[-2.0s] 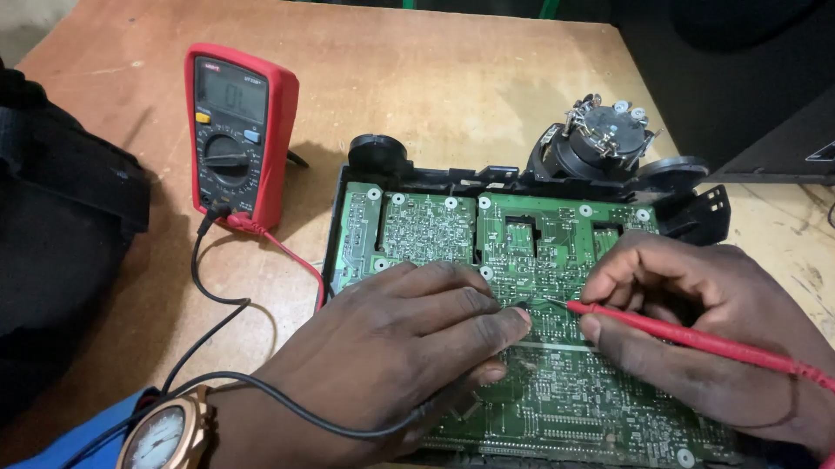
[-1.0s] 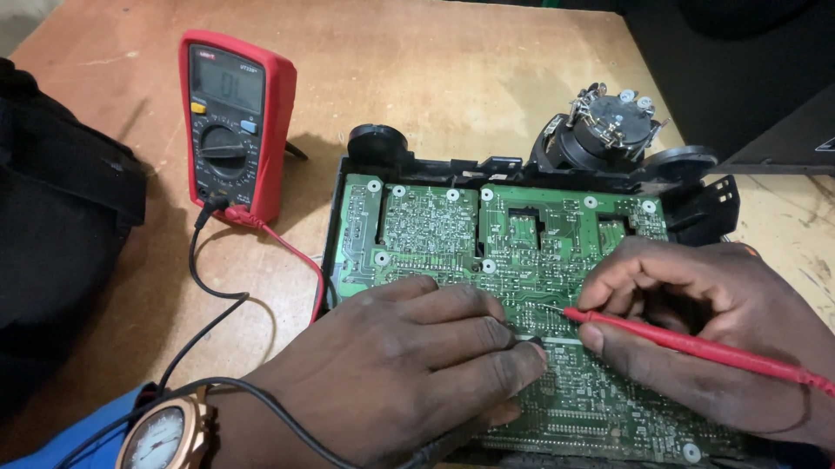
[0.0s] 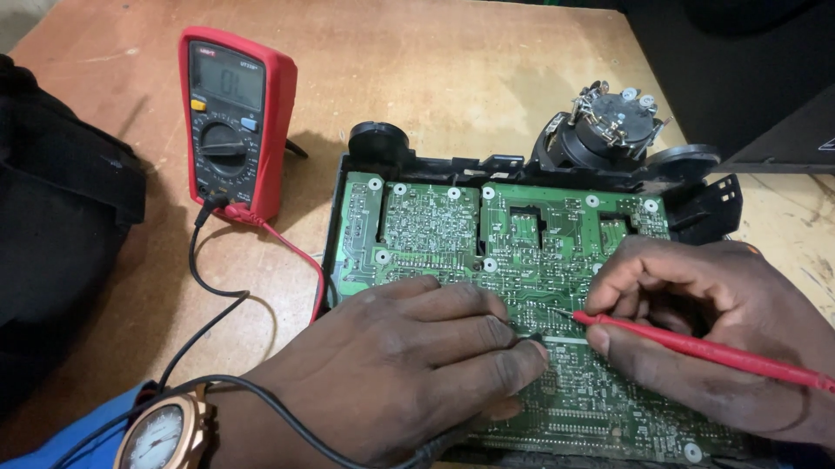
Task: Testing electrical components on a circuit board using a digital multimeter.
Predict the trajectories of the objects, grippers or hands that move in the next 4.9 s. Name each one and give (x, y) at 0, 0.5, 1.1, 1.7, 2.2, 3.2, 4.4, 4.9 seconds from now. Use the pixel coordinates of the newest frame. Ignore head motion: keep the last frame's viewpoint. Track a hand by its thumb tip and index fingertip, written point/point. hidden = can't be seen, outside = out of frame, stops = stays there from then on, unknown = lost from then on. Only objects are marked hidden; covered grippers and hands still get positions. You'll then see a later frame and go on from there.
red multimeter probe: (691, 345) (704, 339) (697, 345) (701, 344) (641, 341) (631, 345) (621, 337) (624, 335)
black multimeter probe: (480, 406) (490, 405) (485, 409) (414, 328) (402, 376) (418, 385) (407, 397) (410, 394)
left hand: (519, 404)/(538, 358) (524, 408)/(543, 366) (520, 404)/(539, 363) (486, 316)/(495, 299) (460, 370)/(477, 341) (433, 372)/(477, 342) (442, 370)/(461, 340) (430, 376)/(462, 342)
right hand: (587, 342)/(586, 328) (599, 337)/(602, 327) (639, 335)/(599, 316) (593, 333)/(598, 333) (575, 334)/(545, 293) (560, 339)/(540, 301) (561, 340)/(529, 290) (564, 339)/(536, 294)

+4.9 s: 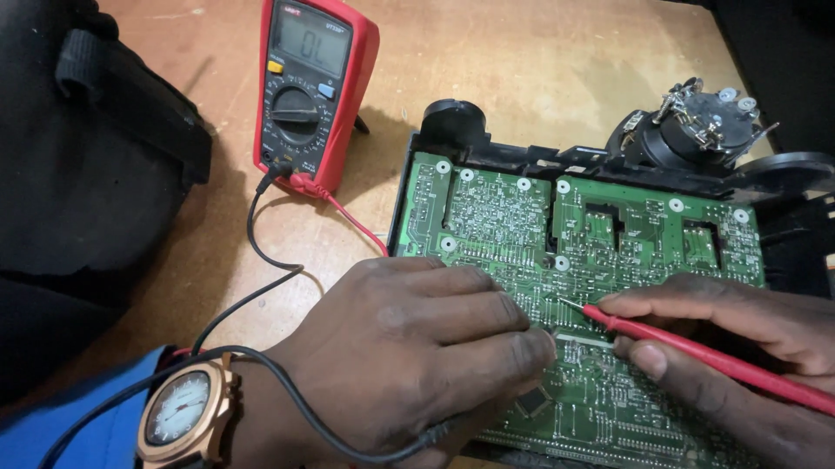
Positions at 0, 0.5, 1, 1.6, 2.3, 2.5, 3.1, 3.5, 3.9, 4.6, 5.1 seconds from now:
black multimeter probe: (491, 397) (491, 398) (496, 404) stops
left hand: (520, 381)/(545, 347) (512, 381)/(546, 351) (532, 379)/(549, 345) (531, 383)/(550, 349) (533, 377)/(551, 347) (528, 373)/(550, 348) (530, 375)/(549, 345) (530, 372)/(550, 346) (541, 383)/(557, 347) (537, 371)/(555, 346) (535, 376)/(557, 346)

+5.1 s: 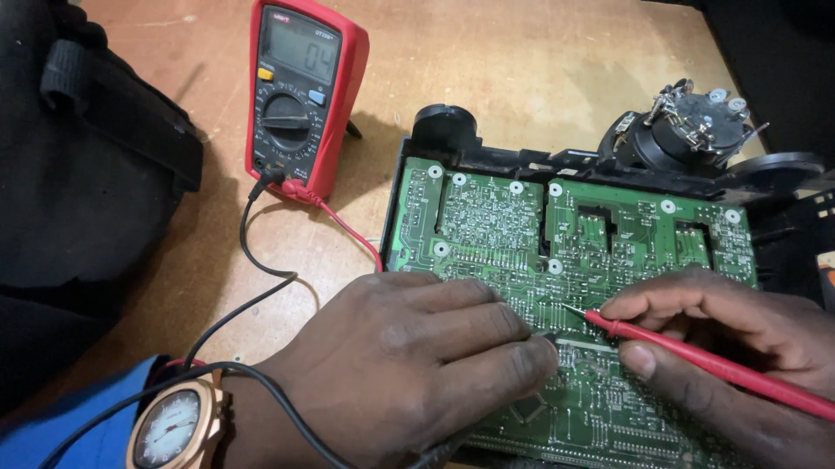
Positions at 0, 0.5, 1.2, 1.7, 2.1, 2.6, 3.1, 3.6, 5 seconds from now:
red multimeter probe: (708, 363) (715, 359) (711, 365) (715, 363) (694, 371) (688, 376) (692, 375) (695, 372) (693, 391)
black multimeter probe: (493, 413) (499, 414) (491, 409) (475, 384) (477, 377) (475, 375) (476, 374) (477, 380) (474, 381)
left hand: (526, 380)/(548, 350) (531, 373)/(550, 352) (524, 379)/(551, 353) (539, 352)/(541, 331) (533, 353)/(536, 333) (531, 353)/(533, 333) (530, 350)/(538, 330) (526, 356)/(537, 332) (519, 357)/(531, 338)
right hand: (624, 358)/(605, 314) (630, 351)/(609, 315) (623, 354)/(603, 318) (632, 353)/(597, 304) (625, 373)/(581, 315) (628, 377)/(584, 330) (625, 378)/(585, 330) (631, 371)/(585, 330) (623, 380)/(572, 327)

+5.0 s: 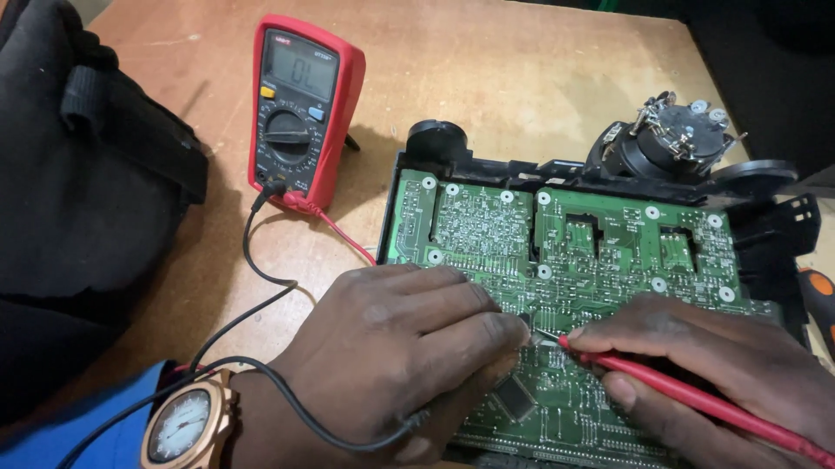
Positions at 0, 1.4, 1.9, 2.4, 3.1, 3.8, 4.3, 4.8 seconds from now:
red multimeter probe: (680, 392) (820, 301) (796, 370) (783, 363) (799, 361) (798, 369) (804, 367) (804, 375)
black multimeter probe: (466, 382) (580, 369) (583, 403) (577, 405) (586, 411) (578, 408) (586, 411) (586, 408)
left hand: (507, 358)/(519, 340) (631, 363)/(640, 317) (626, 400)/(637, 362) (620, 401)/(629, 359) (617, 405)/(644, 370) (615, 408)/(634, 363) (609, 406)/(643, 368) (628, 460)/(643, 369)
right hand: (613, 382)/(565, 332) (706, 285)/(685, 251) (690, 352)/(672, 325) (678, 344)/(663, 324) (700, 337)/(683, 328) (681, 342)/(673, 329) (696, 336)/(685, 330) (684, 340)/(681, 339)

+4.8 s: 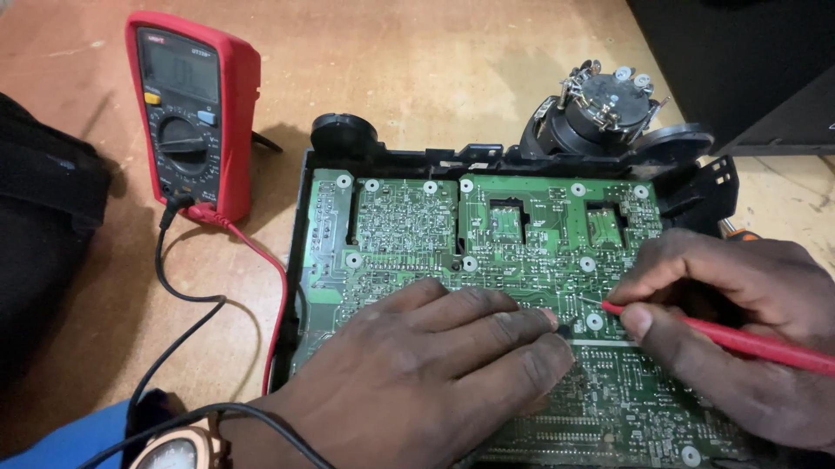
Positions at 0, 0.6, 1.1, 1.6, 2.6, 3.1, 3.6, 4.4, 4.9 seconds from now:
red multimeter probe: (728, 337) (727, 352) (725, 351) (741, 362) (631, 380) (617, 409) (626, 386) (639, 393) (636, 392)
black multimeter probe: (506, 401) (504, 405) (502, 406) (502, 441) hidden hidden hidden hidden hidden
left hand: (543, 453)/(564, 353) (537, 435)/(567, 348) outside/(568, 346) (534, 410)/(545, 423) (438, 405)/(426, 395) (438, 399)/(433, 384) (440, 396)/(436, 386) (429, 403)/(431, 387) (435, 399)/(421, 400)
right hand: (616, 314)/(614, 314) (611, 319)/(613, 321) (615, 316)/(617, 318) (618, 340)/(614, 317) (530, 379)/(535, 372) (537, 386)/(550, 381) (541, 375)/(552, 374) (537, 386)/(561, 390) (544, 385)/(547, 374)

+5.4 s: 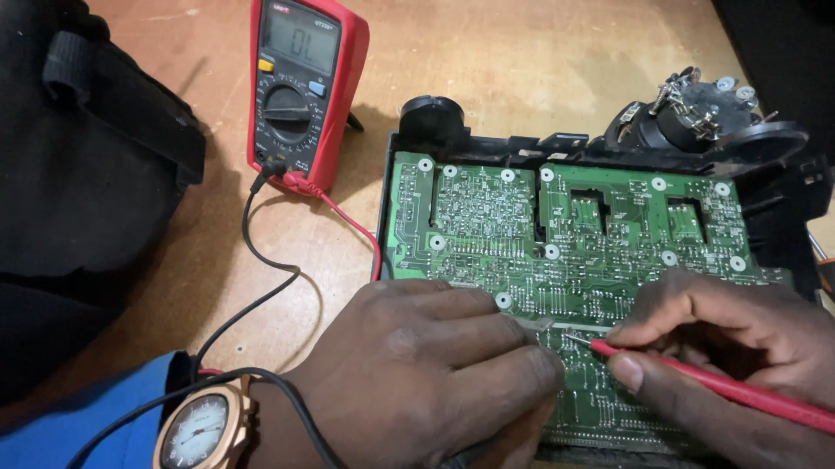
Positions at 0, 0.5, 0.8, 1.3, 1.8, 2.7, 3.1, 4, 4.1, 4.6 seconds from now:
red multimeter probe: (716, 383) (722, 377) (721, 379) (719, 382) (722, 383) (721, 386) (718, 365) (697, 324) (696, 331) (696, 336)
left hand: (549, 377)/(522, 383) (558, 383)/(554, 374) (560, 375)/(535, 382) (558, 373)/(530, 380) (560, 378)/(538, 380) (557, 375)/(517, 383) (508, 297)/(507, 296) (507, 303)/(511, 292) (509, 307)/(511, 297) (510, 309)/(509, 302)
right hand: (611, 367)/(614, 360) (615, 360)/(620, 357) (612, 361)/(619, 358) (609, 367)/(616, 360) (612, 364)/(622, 363) (612, 367)/(623, 363) (607, 352)/(611, 333) (591, 331)/(607, 319) (587, 336)/(599, 326) (585, 340)/(599, 332)

